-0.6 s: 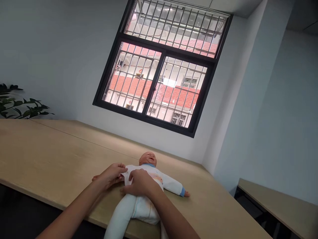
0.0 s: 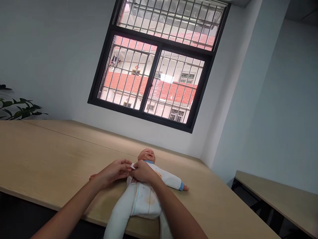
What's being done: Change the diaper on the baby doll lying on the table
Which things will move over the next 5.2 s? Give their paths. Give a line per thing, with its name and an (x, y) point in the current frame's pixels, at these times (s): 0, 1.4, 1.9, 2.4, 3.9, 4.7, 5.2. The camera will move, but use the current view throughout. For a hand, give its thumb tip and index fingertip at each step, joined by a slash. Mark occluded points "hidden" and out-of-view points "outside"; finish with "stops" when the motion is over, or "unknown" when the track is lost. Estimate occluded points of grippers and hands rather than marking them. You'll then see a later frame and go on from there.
left hand: (131, 168)/(132, 164) (141, 182)/(143, 172) (144, 179)/(146, 174) (151, 179)/(150, 185) (170, 193)/(164, 183) (168, 194)/(165, 188) (168, 194)/(166, 187)
right hand: (132, 175)/(132, 177) (143, 170)/(146, 173) (148, 174)/(150, 174) (163, 175)/(166, 181) (168, 181)/(169, 185) (165, 180)/(168, 185) (163, 181)/(166, 186)

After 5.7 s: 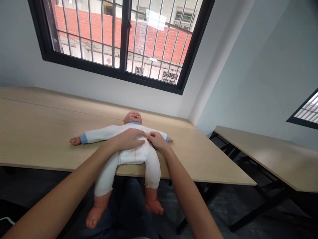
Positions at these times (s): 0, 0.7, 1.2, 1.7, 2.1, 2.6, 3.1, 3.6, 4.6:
left hand: (144, 140)/(147, 138) (134, 142)/(131, 138) (135, 142)/(129, 141) unknown

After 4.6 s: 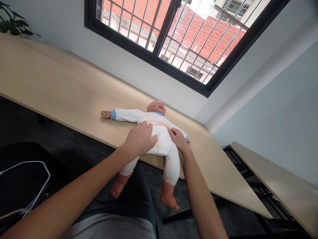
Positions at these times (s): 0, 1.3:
left hand: (156, 135)/(150, 130) (158, 127)/(161, 124)

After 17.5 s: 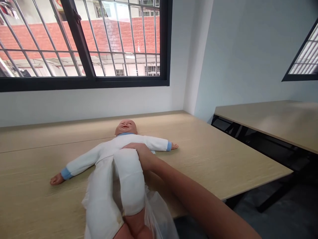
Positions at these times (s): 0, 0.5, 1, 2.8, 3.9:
baby doll in white outfit: (122, 155) (122, 156) (120, 158) (107, 152) (107, 152)
white diaper with orange print: hidden (119, 203) (119, 200) (111, 202) (99, 161)
right hand: (126, 160)/(119, 153) (141, 161)/(121, 163) (125, 160)/(121, 164) (132, 223)/(137, 222) (124, 149)/(120, 154)

